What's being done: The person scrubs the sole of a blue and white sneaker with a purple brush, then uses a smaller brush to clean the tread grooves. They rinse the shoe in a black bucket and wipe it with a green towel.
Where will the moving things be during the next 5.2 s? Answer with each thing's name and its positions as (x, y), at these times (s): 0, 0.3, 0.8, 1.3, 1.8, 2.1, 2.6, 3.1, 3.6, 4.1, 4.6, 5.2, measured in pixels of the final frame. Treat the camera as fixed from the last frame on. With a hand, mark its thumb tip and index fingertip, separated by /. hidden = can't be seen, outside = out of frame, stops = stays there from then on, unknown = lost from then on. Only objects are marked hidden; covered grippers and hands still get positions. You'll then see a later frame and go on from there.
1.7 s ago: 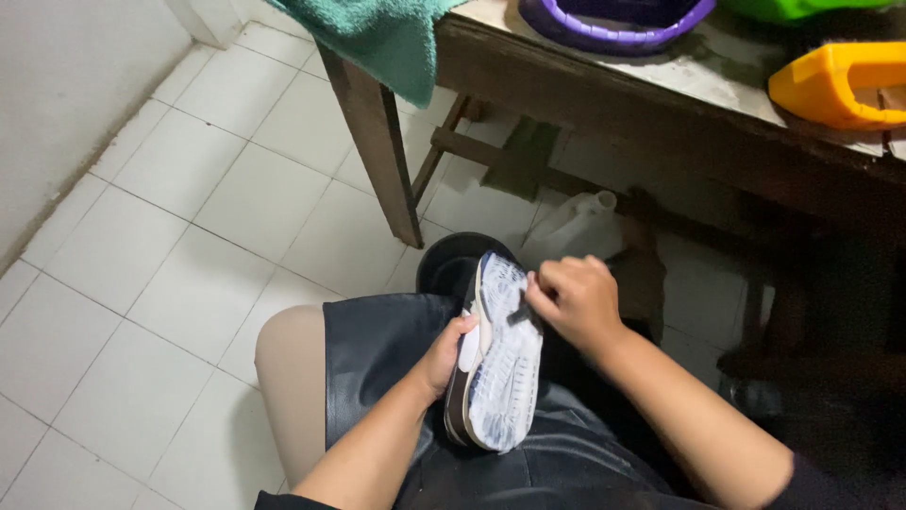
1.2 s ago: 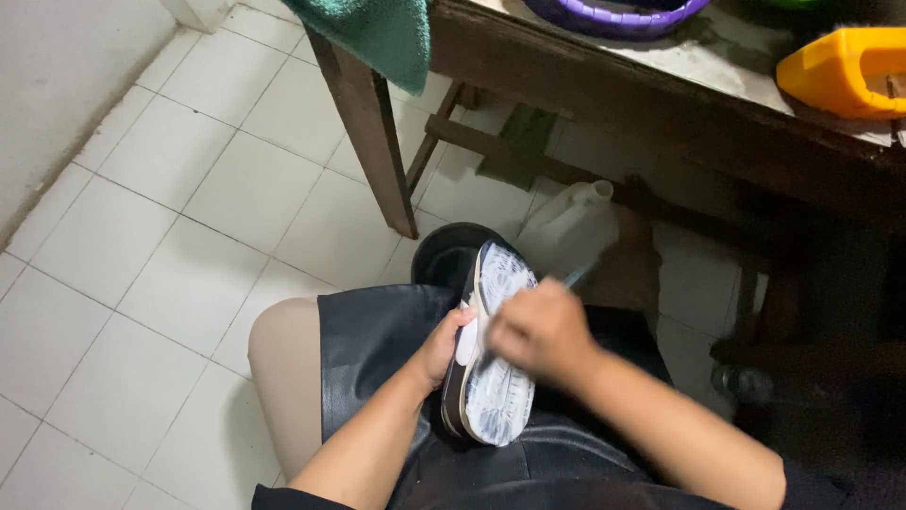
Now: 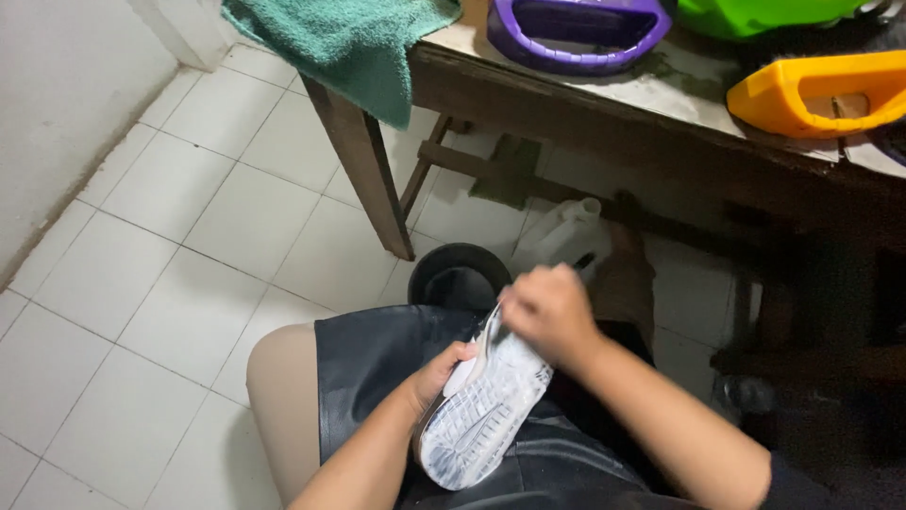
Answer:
blue and white sneaker: (484, 395) (483, 392) (482, 387) (486, 388) (479, 377) (476, 371) (470, 366) (483, 357) (481, 364) (481, 363) (481, 363) (486, 368)
small black brush: (538, 302) (540, 292) (536, 321) (578, 293) (571, 315) (560, 314) (583, 274) (521, 313) (555, 266) (535, 292) (534, 285) (543, 294)
left hand: (483, 348)/(495, 372) (472, 350)/(503, 368) (472, 346)/(500, 360) (475, 341)/(491, 366) (466, 338)/(491, 354) (465, 325)/(491, 337) (434, 358)/(458, 328) (467, 394)/(480, 345) (463, 400)/(476, 350) (463, 394)/(477, 358) stops
right hand: (501, 300)/(524, 314) (511, 280)/(537, 302) (511, 309)/(534, 331) (549, 288)/(570, 305) (535, 305)/(561, 330) (530, 300)/(554, 322) (543, 262)/(567, 278) (482, 315)/(501, 319) (512, 263)/(545, 274) (512, 265)/(540, 289) (506, 274)/(525, 289) (514, 272)/(540, 295)

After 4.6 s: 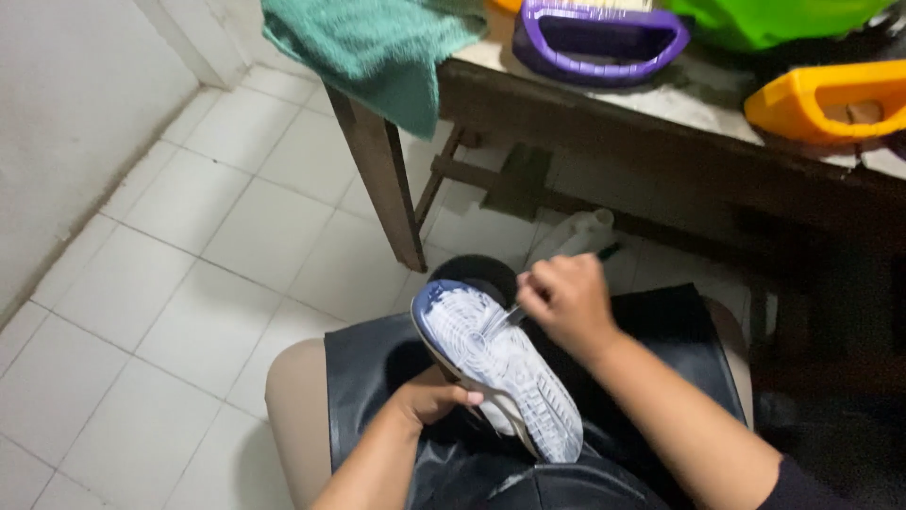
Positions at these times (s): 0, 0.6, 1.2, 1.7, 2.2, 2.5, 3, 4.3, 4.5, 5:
blue and white sneaker: (497, 371) (502, 376) (501, 372) (499, 372) (502, 374) (505, 371) (502, 382) (481, 382) (482, 379) (480, 374)
small black brush: (549, 292) (559, 301) (582, 267) (527, 291) (546, 247) (528, 257) (492, 269) (522, 288) (559, 301) (567, 306)
left hand: (478, 398)/(496, 367) (482, 400)/(497, 362) (480, 402)/(497, 364) (481, 404)/(499, 365) (482, 405)/(504, 362) (486, 402)/(502, 363) (489, 402)/(503, 364) (448, 354)/(495, 343) (456, 359)/(496, 352) (449, 366)/(492, 345)
right hand: (522, 282)/(541, 296) (530, 280)/(556, 302) (548, 266)/(562, 269) (487, 283)/(509, 306) (516, 260)/(524, 250) (481, 249)/(500, 266) (462, 268)/(465, 289) (484, 282)/(488, 288) (515, 296)/(530, 306) (523, 306)/(550, 316)

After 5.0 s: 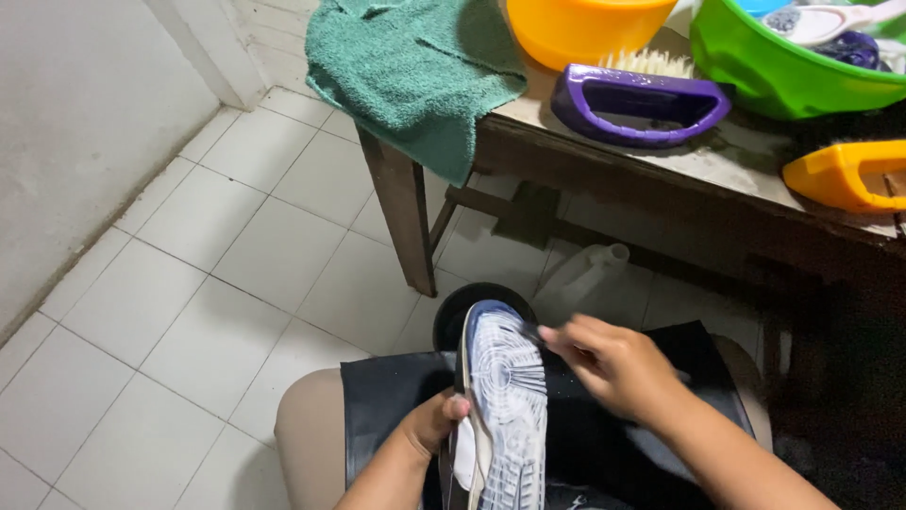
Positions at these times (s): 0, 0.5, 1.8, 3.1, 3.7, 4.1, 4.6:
small black brush: (595, 351) (576, 344) (560, 359) (583, 377) (581, 387) (544, 372) (547, 386)
left hand: (470, 406)/(511, 383) (466, 404)/(512, 387) (470, 394)/(513, 377) (472, 390)/(521, 383) (474, 386)/(511, 394) (474, 389)/(506, 397) (482, 396)/(517, 392)
right hand: (549, 350)/(577, 361) (534, 344)/(566, 357) (522, 352)/(516, 344) (544, 378)/(567, 389) (583, 410)/(566, 397) (510, 365)/(506, 364) (520, 379)/(508, 380)

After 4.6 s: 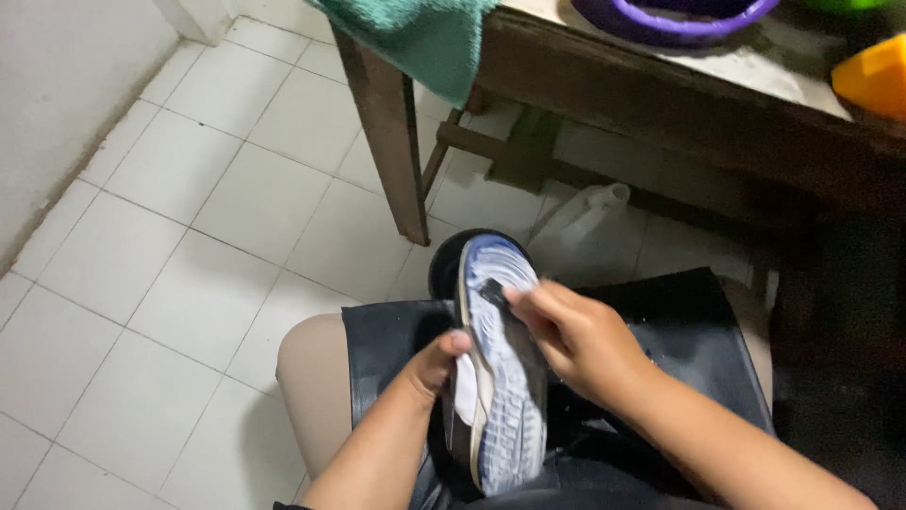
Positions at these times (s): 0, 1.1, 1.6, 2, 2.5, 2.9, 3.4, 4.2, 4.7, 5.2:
blue and white sneaker: (498, 368) (503, 368) (503, 369) (498, 369) (497, 366) (500, 369) (499, 359) stops
small black brush: (555, 323) (591, 337) (573, 347) (585, 367) (580, 370) (578, 357) (575, 312) (552, 308) (602, 277) (575, 298)
left hand: (487, 335)/(522, 330) (482, 337)/(531, 332) (481, 338)/(532, 335) (477, 340)/(527, 336) (467, 335)/(529, 323) (477, 335)/(533, 327) (481, 323)/(531, 309) (501, 322)/(520, 296) (483, 326)/(507, 303) (484, 325)/(502, 292)
right hand: (526, 317)/(514, 318) (561, 331)/(560, 326) (541, 348)/(533, 337) (551, 367)/(571, 372) (549, 378)/(570, 382) (547, 361)/(551, 355) (546, 306)/(568, 310) (505, 300)/(534, 318) (552, 271)/(575, 287) (545, 280)/(566, 306)

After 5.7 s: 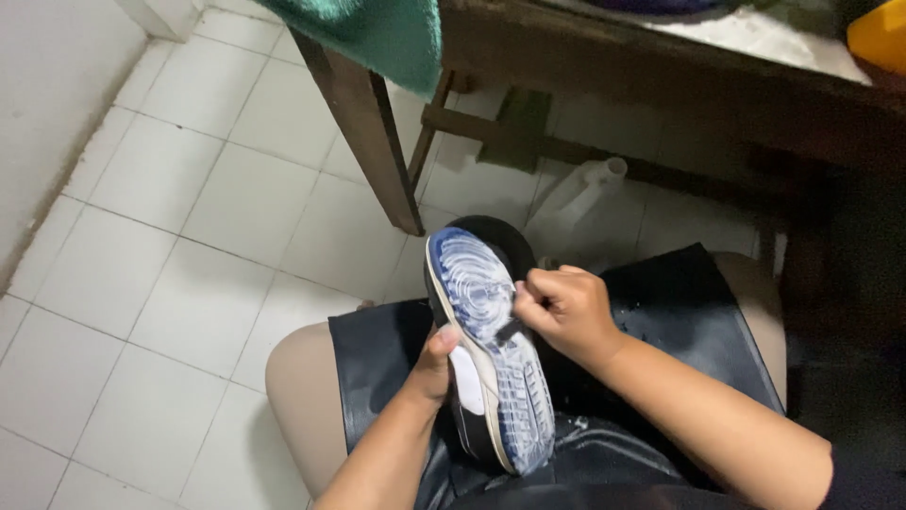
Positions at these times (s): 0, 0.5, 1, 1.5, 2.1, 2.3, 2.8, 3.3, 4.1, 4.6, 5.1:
blue and white sneaker: (490, 351) (482, 348) (480, 371) (459, 368) (475, 365) (473, 360) (507, 360) (506, 364) (514, 372) (521, 378) (502, 268)
small black brush: (555, 305) (568, 314) (606, 311) (565, 352) (568, 362) (624, 305) (598, 329) (627, 240) (605, 289) (616, 282) (653, 164)
left hand: (467, 329)/(483, 289) (465, 329)/(471, 284) (440, 360)/(471, 310) (437, 390)/(412, 320) (461, 360)/(435, 297) (429, 360)/(453, 303) (452, 370)/(492, 294) (461, 365)/(488, 331) (475, 366)/(517, 345) (487, 369)/(524, 334) (430, 330)/(526, 266)
right hand: (514, 286)/(545, 311) (524, 301)/(555, 323) (566, 309)/(574, 319) (532, 333)/(566, 359) (523, 348)/(554, 360) (575, 288)/(598, 302) (553, 306)/(589, 323) (590, 230)/(634, 260) (563, 276)/(598, 310) (569, 270)/(608, 301) (611, 184)/(612, 146)

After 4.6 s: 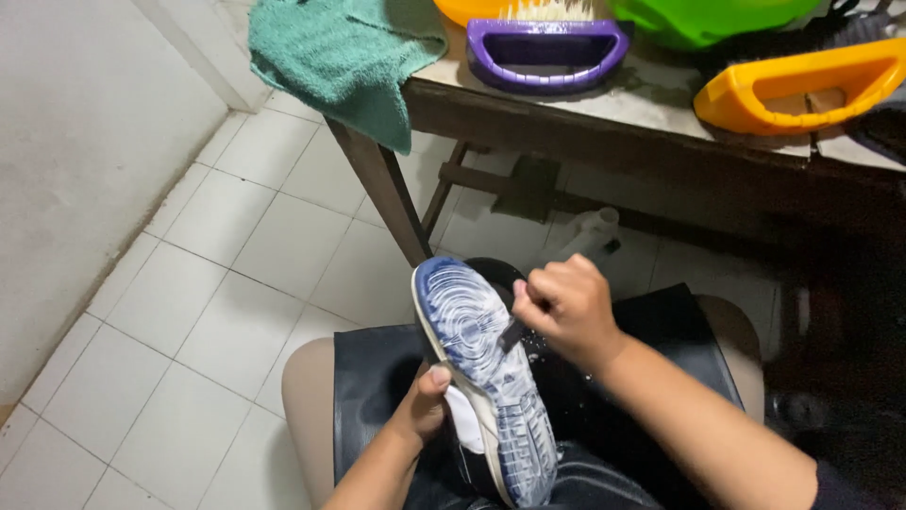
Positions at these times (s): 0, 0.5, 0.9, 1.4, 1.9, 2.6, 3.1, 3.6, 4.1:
blue and white sneaker: (484, 382) (439, 269) (430, 231) (435, 291) (457, 245) (448, 250) (451, 258) (457, 254) (449, 267)
small black brush: (556, 295) (536, 190) outside hidden hidden hidden hidden hidden hidden
left hand: (451, 369)/(494, 347) (388, 318)/(450, 265) (378, 266)/(417, 196) (422, 253)/(401, 249) (424, 271)/(434, 274) (427, 241)/(435, 245) (421, 247)/(434, 250) (427, 234)/(445, 239) (416, 233)/(428, 245)
right hand: (518, 284)/(549, 311) (511, 205)/(503, 178) outside (453, 310)/(469, 255) (475, 241)/(466, 258) (557, 314)/(553, 300) (537, 321)/(548, 299) (548, 333)/(546, 304) (553, 336)/(549, 319)

